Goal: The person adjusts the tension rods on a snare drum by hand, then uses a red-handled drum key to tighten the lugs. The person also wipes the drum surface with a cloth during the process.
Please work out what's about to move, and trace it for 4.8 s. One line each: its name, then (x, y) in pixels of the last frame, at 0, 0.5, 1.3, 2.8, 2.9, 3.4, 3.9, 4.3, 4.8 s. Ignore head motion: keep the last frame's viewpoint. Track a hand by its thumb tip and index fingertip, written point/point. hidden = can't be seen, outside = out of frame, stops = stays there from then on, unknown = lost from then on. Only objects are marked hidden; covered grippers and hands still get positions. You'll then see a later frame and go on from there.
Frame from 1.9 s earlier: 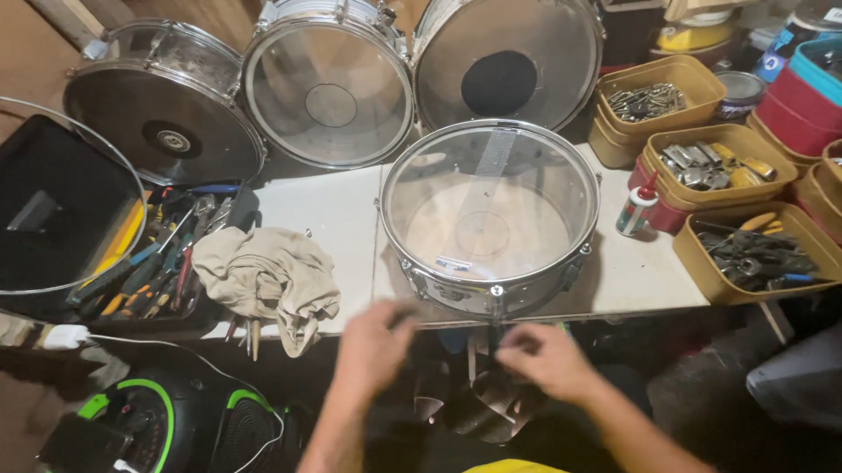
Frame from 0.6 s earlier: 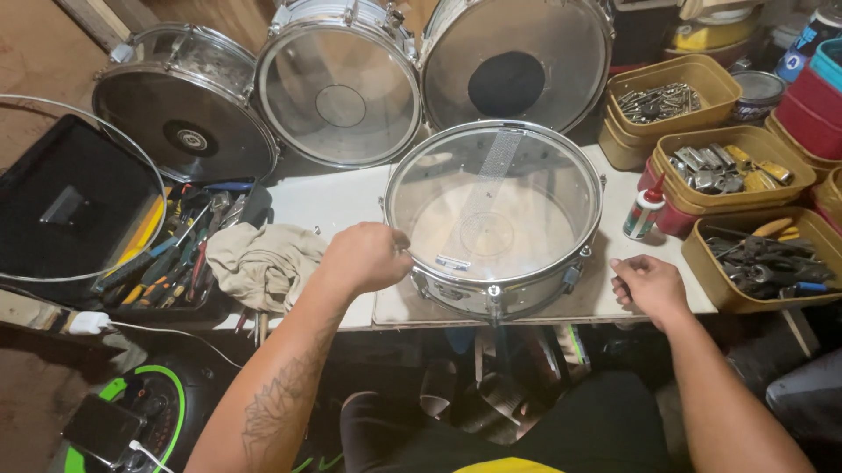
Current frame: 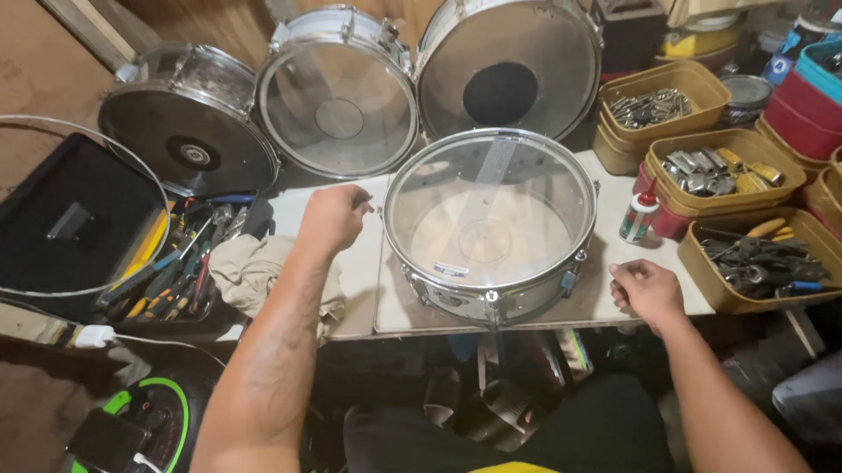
chrome snare drum with clear head and label: (489, 218) (489, 218) (484, 216) (520, 218) stops
metal T-shaped drum key: (367, 204) (376, 201) hidden (474, 284) (475, 281) hidden hidden hidden (404, 230)
left hand: (366, 209)/(370, 200) (367, 201)/(374, 195) (366, 222)/(377, 223) (465, 286)/(475, 289) (471, 285)/(477, 280) (489, 276)/(477, 294) (487, 263)/(474, 280) (463, 264)/(465, 260) (395, 235)/(407, 231)
right hand: (610, 268)/(613, 274) (615, 269)/(617, 274) (531, 332)/(538, 334) (636, 257)/(631, 251) stops

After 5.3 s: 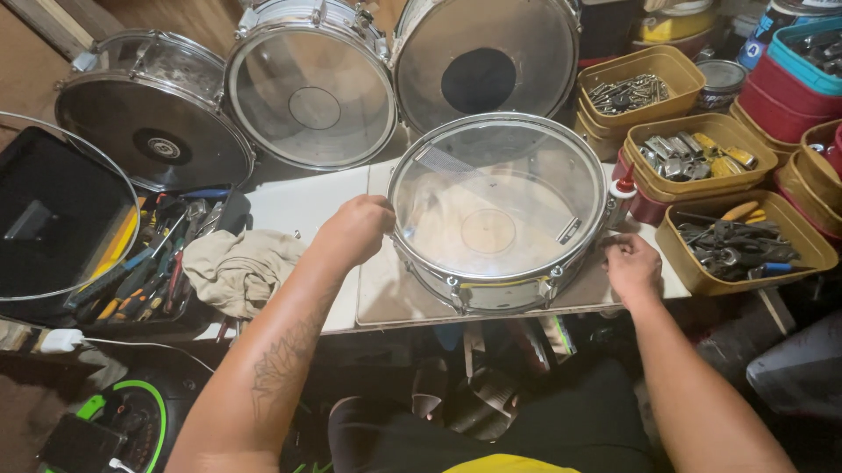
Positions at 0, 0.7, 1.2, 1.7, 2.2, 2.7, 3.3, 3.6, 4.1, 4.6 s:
chrome snare drum with clear head and label: (497, 206) (497, 206) (497, 206) (497, 206) (498, 203) (482, 200) (471, 202) stops
metal T-shaped drum key: hidden hidden hidden hidden hidden hidden (369, 221) (376, 220) (373, 210) (370, 197)
left hand: (378, 229)/(393, 232) (392, 196)/(387, 195) (399, 197)/(395, 196) (388, 219)/(391, 211) (396, 212)/(389, 214) (411, 249)/(408, 249) (363, 229)/(373, 221) (364, 228)/(381, 223) (365, 233)/(379, 235) (372, 199)/(369, 192)
right hand: (610, 248)/(608, 241) (613, 249)/(609, 242) (615, 250)/(612, 241) (616, 248)/(612, 240) (539, 322)/(572, 304) (571, 263)/(601, 250) (589, 241)/(595, 245) stops

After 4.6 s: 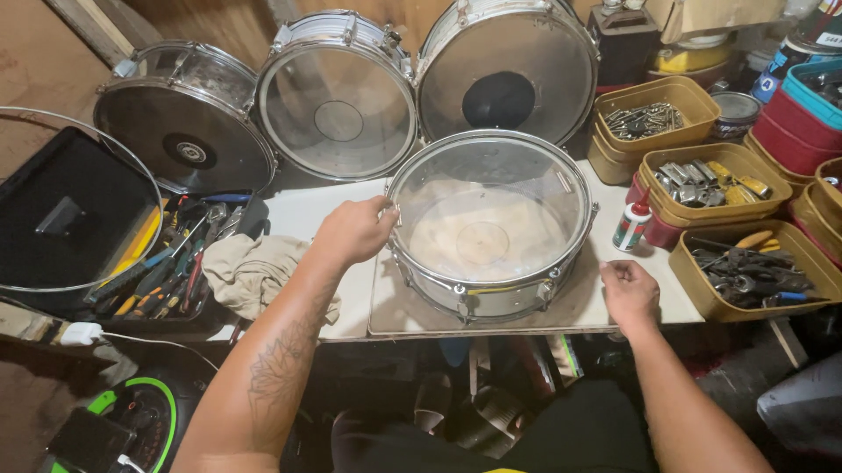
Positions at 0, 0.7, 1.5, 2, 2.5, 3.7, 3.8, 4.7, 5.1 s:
metal T-shaped drum key: (392, 210) (393, 221) hidden hidden (379, 236) hidden hidden (381, 222) (332, 218)
left hand: (394, 212)/(390, 206) (395, 238)/(396, 219) (378, 238)/(389, 220) (393, 263)/(403, 253) (377, 240)/(379, 232) (392, 206)/(385, 201) (395, 202)/(391, 201) (383, 229)/(385, 216) (340, 225)/(333, 218)
right hand: (603, 265)/(606, 268) (604, 265)/(607, 267) (578, 282)/(589, 285) (554, 289)/(574, 281) (598, 258)/(607, 259) (593, 260)/(600, 264) stops

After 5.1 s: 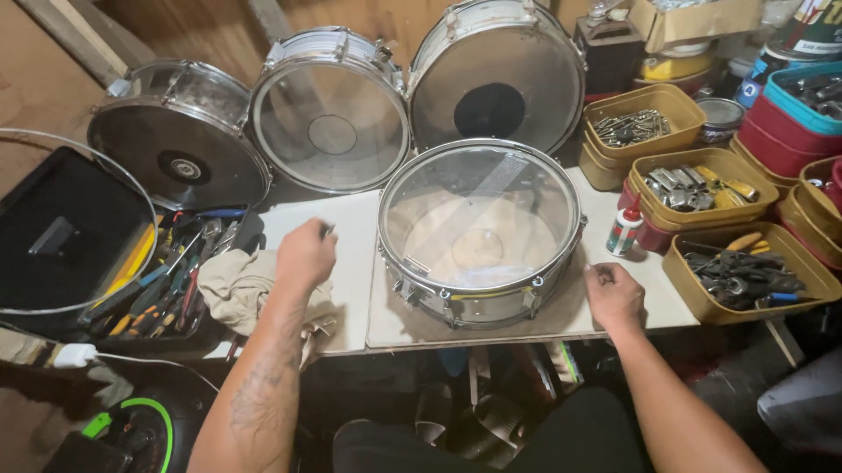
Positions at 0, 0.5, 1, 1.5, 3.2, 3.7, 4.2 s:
metal T-shaped drum key: (328, 230) hidden hidden hidden (631, 269) stops
beige cloth rag: (239, 289) (239, 289) (239, 289) (239, 289) (279, 276) (323, 332) (375, 395)
left hand: (336, 237)/(329, 231) (391, 277)/(390, 273) (406, 313)/(406, 302) (394, 265)/(403, 255) (326, 314)/(302, 305) unknown
right hand: (587, 267)/(594, 270) (537, 318)/(550, 304) (603, 259)/(617, 249) (598, 282)/(596, 271) (574, 340)/(573, 343) (440, 353)/(420, 355) (369, 426)/(363, 421)

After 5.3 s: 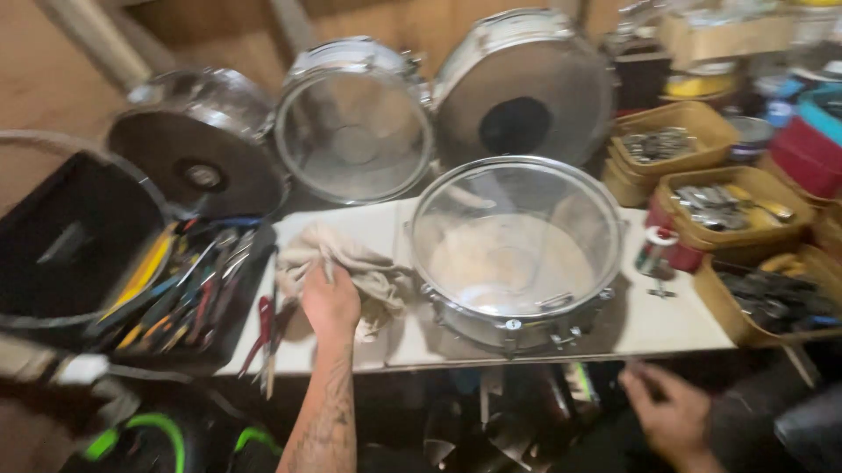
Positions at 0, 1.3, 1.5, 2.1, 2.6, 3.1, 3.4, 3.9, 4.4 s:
left hand: (337, 268)/(322, 254) (362, 311)/(351, 296) (362, 309)/(351, 294) (361, 310)/(351, 296) (362, 311)/(352, 296) (355, 311)/(356, 295) (356, 313)/(346, 298) stops
right hand: (629, 378)/(630, 367) (604, 312)/(616, 295) (607, 310)/(616, 296) (602, 314)/(617, 297) (603, 315)/(617, 294) (603, 314)/(618, 295) (617, 319)/(616, 341) (559, 349)/(549, 365) (537, 358)/(564, 361)

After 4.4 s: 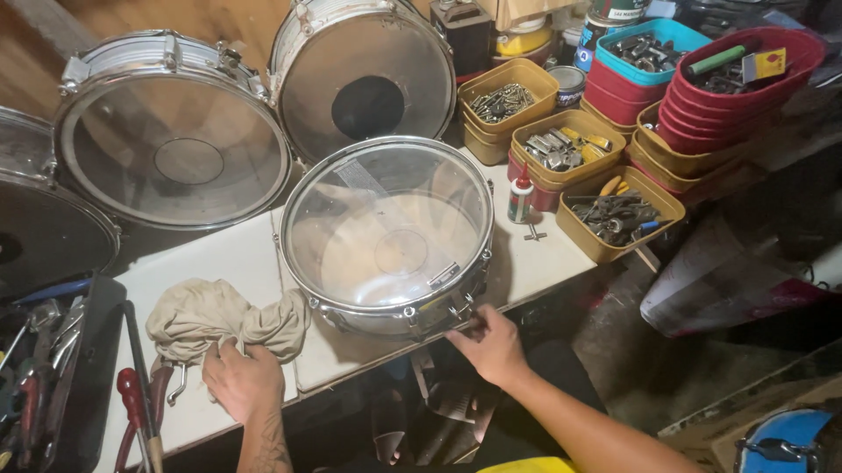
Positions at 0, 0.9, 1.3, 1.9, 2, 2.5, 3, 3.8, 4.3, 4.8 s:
right hand: (448, 334)/(472, 328) (458, 326)/(478, 337) (464, 309)/(483, 331) (470, 308)/(499, 335) (479, 301)/(474, 335) (487, 316)/(490, 320) (458, 318)/(461, 300) (494, 329)/(491, 310) (484, 342)/(484, 331) (486, 349)/(482, 335)

